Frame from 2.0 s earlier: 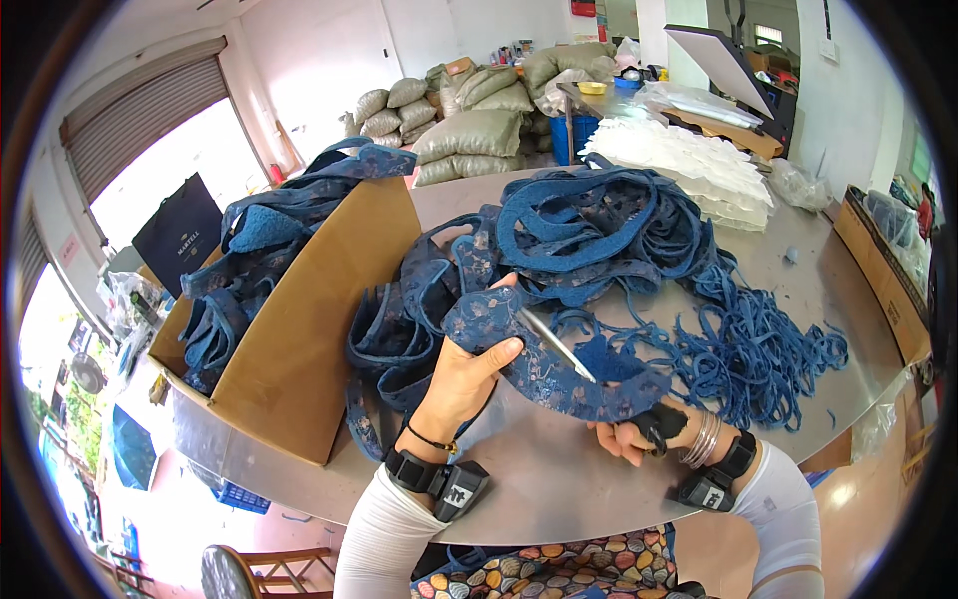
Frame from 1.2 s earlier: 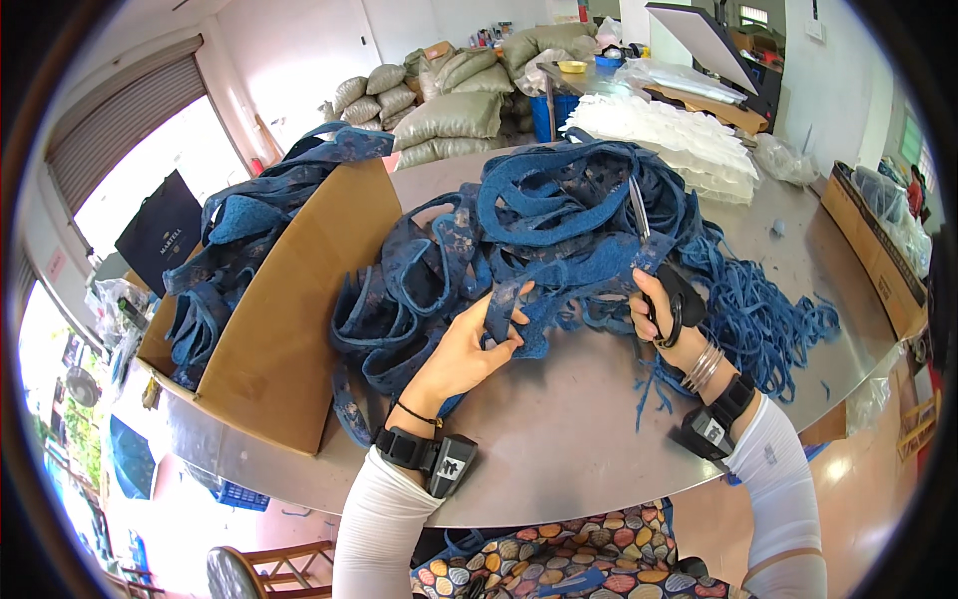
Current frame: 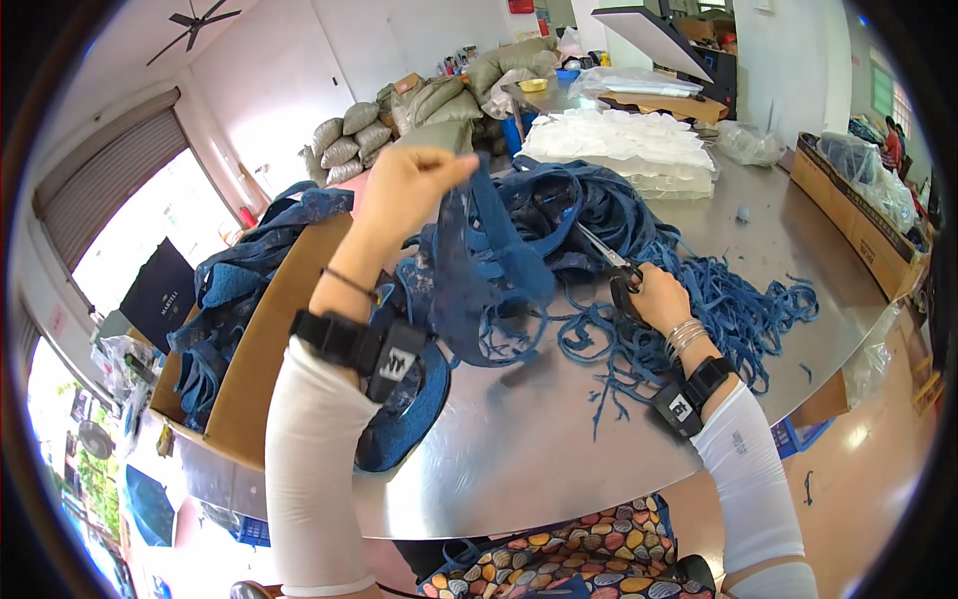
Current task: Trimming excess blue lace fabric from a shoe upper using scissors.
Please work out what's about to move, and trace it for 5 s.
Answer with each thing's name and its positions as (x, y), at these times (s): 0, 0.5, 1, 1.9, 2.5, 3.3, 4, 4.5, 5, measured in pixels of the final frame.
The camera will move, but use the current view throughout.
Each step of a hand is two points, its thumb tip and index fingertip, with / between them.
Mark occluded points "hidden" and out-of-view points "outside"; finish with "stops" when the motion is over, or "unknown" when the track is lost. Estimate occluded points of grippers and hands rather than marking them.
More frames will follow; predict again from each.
black-handled scissors: (620, 265) (628, 239) (662, 211) (748, 205) (817, 214) (793, 219) (788, 219) stops
blue floral shoe upper: (479, 270) (506, 235) hidden hidden hidden hidden hidden hidden hidden
heap of blue shoe uppers: (576, 217) (576, 217) (549, 226) (533, 234) stops
bunch of thin blue fabric trimmings: (716, 322) (716, 322) (716, 322) (677, 321) (795, 293) stops
left hand: (467, 160)/(456, 172) (491, 273)/(425, 249) (581, 265)/(585, 248) (612, 349)/(586, 292) (761, 293)/(746, 255) (747, 293)/(746, 266) (678, 270)/(681, 250) (687, 279)/(650, 248) (606, 276)/(600, 241)
right hand: (628, 286)/(644, 283) (625, 262)/(644, 266) (655, 235)/(666, 237) (719, 204)/(717, 216) (784, 201)/(781, 208) (766, 210)/(759, 215) (760, 211)/(755, 216) stops

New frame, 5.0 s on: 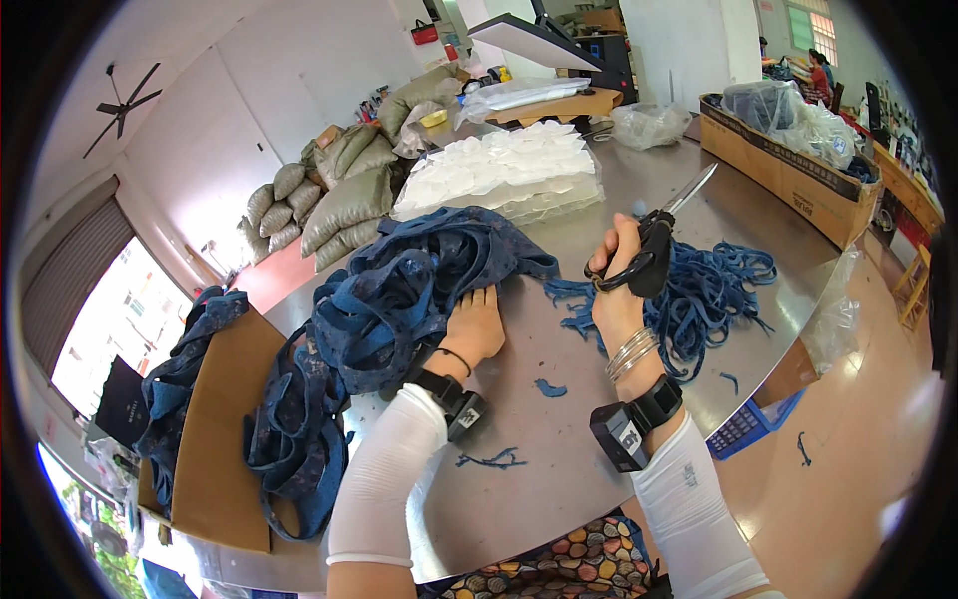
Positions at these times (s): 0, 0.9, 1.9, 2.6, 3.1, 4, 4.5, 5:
black-handled scissors: (663, 216) (637, 218) (704, 224) (649, 224) (640, 224) (630, 225) (632, 220) (590, 244)
heap of blue shoe uppers: (422, 288) (419, 293) (419, 293) (420, 275) (419, 277) (412, 298) (391, 301) (421, 283)
left hand: (496, 318)/(485, 282) (562, 335)/(541, 307) (592, 263)/(596, 256) (443, 324)/(459, 297) (449, 305)/(443, 302) (592, 414)/(554, 345) (520, 320)/(515, 272) (448, 331)/(411, 302)
right hand: (620, 216)/(619, 225) (593, 225)/(594, 240) (660, 212)/(654, 227) (606, 227)/(603, 236) (596, 228)/(595, 239) (582, 234)/(584, 240) (589, 232)/(594, 235) (545, 257)/(552, 260)

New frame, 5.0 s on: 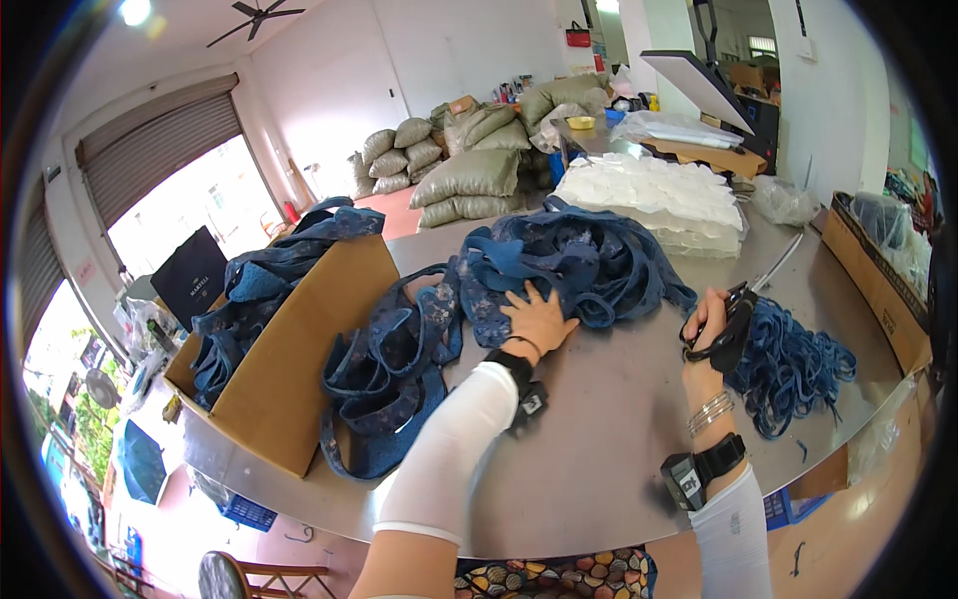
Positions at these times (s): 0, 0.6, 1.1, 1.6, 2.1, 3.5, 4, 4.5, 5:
black-handled scissors: (748, 292) (673, 321) (622, 336) (632, 316) (570, 388) (568, 439) (549, 407) (559, 388) (555, 399)
blue floral shoe upper: hidden hidden (438, 320) (428, 288) (498, 321) (499, 431) (499, 400) (532, 382) (513, 407)
left hand: (577, 324)/(549, 284) (620, 315)/(600, 285) (431, 291)/(414, 271) (424, 289)/(420, 285) (489, 302)/(512, 297) (458, 423)/(460, 415) (451, 363)/(439, 352) (499, 382)/(531, 393) (484, 383)/(478, 363)
right hand: (711, 289)/(713, 294) (649, 321)/(664, 318) (624, 363)/(630, 339) (626, 338)/(637, 327) (580, 412)/(584, 400) (589, 453)/(583, 450) (572, 454)/(573, 455) (567, 437)/(559, 426) (553, 461)/(555, 434)

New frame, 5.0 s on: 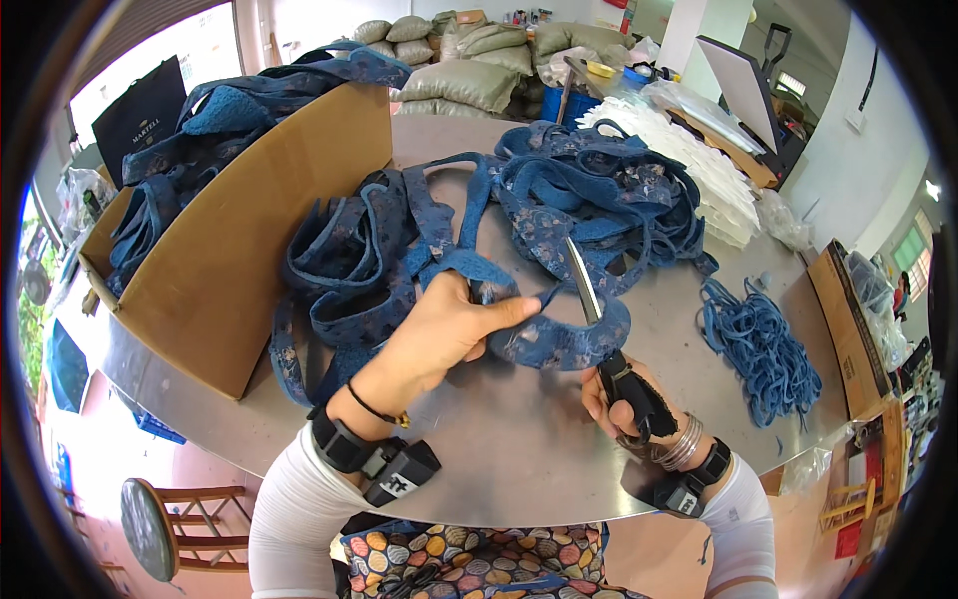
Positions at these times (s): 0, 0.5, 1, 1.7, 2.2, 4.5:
black-handled scissors: (602, 338) (650, 309) (662, 301) (598, 352) (597, 364) (596, 374)
blue floral shoe upper: (551, 338) (596, 338) (571, 303) (544, 309) (547, 326) (545, 342)
left hand: (531, 301)/(503, 274) (542, 324)/(549, 396) (545, 301)/(574, 334) (521, 285)/(527, 258) (533, 305)/(538, 272) (518, 296)/(520, 267)
right hand: (601, 415)/(585, 380) (672, 363)/(611, 372) (683, 361)/(610, 351) (628, 439)/(572, 413) (628, 450)/(575, 423) (608, 457)/(576, 392)

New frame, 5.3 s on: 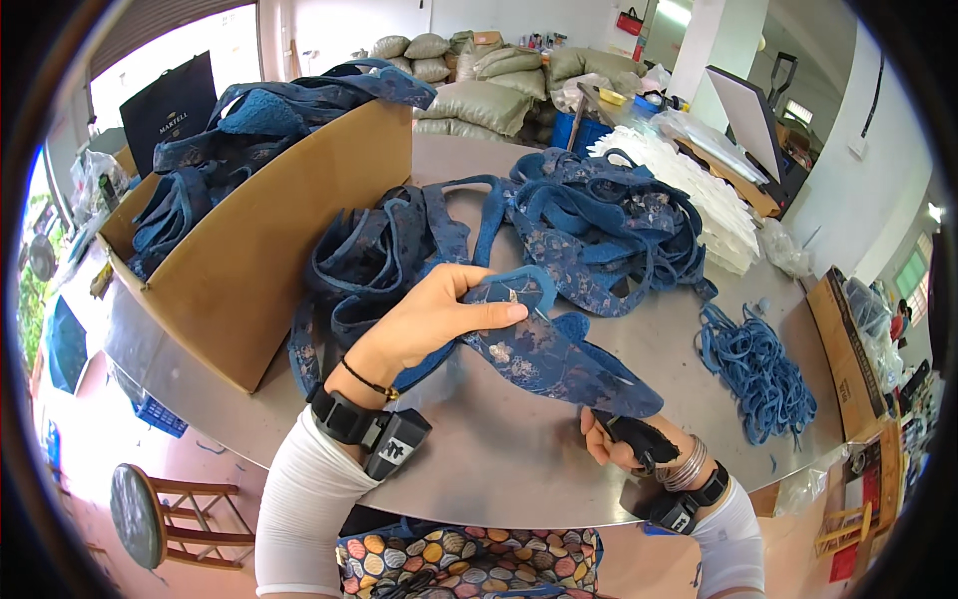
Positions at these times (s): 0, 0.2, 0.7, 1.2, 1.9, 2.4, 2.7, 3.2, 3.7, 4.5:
black-handled scissors: (587, 389) (596, 391) (597, 364) (596, 365) (598, 374) (607, 389) (609, 390) (598, 380) (580, 370) (573, 363)
blue floral shoe upper: (546, 356) (561, 342) (582, 352) (584, 360) (583, 365) (563, 355) (563, 355) (570, 336) (570, 307) (575, 302)
left hand: (520, 307)/(523, 303) (537, 301)/(541, 295) (558, 320)/(547, 325) (559, 328)/(550, 330) (558, 331)/(540, 339) (527, 316)/(526, 303) (528, 311)/(527, 303) (532, 304)/(531, 301) (534, 293)/(530, 297) (538, 287)/(537, 290)
right hand: (606, 447)/(584, 431) (640, 445)/(583, 430) (656, 440)/(569, 412) (654, 435)/(571, 419) (661, 444)/(575, 428) (652, 444)/(606, 424) (647, 445)/(609, 426) (620, 439)/(600, 426) (581, 429)/(574, 416) (578, 422)/(564, 413)

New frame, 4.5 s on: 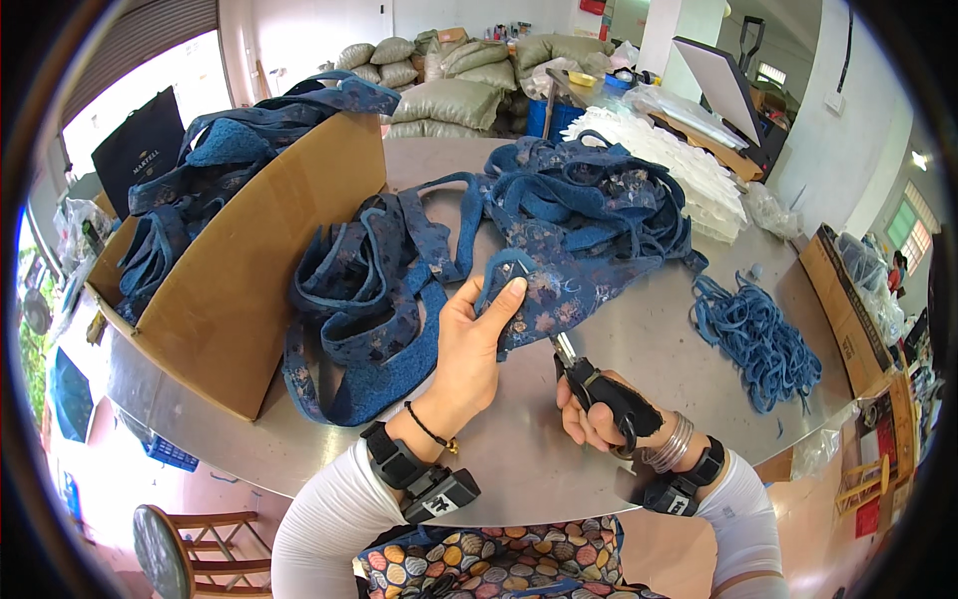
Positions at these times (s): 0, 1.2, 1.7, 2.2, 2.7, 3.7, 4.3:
black-handled scissors: (566, 353) (582, 329) (579, 324) (588, 327) (592, 333) (577, 351) (583, 341)
blue floral shoe upper: (560, 292) (587, 310) (588, 306) (580, 320) (569, 334) (540, 371) (546, 352)
left hand: (520, 281)/(521, 284) (552, 294)/(546, 300) (553, 297)/(557, 295) (547, 296)/(552, 294) (546, 299)/(550, 299) (520, 334)/(518, 332) (526, 308)/(526, 313)
right hand: (577, 414)/(563, 405) (613, 383)/(574, 400) (621, 398)/(568, 396) (619, 415)/(595, 396) (601, 398)/(598, 393) (605, 426)/(591, 390) (616, 426)/(579, 394)

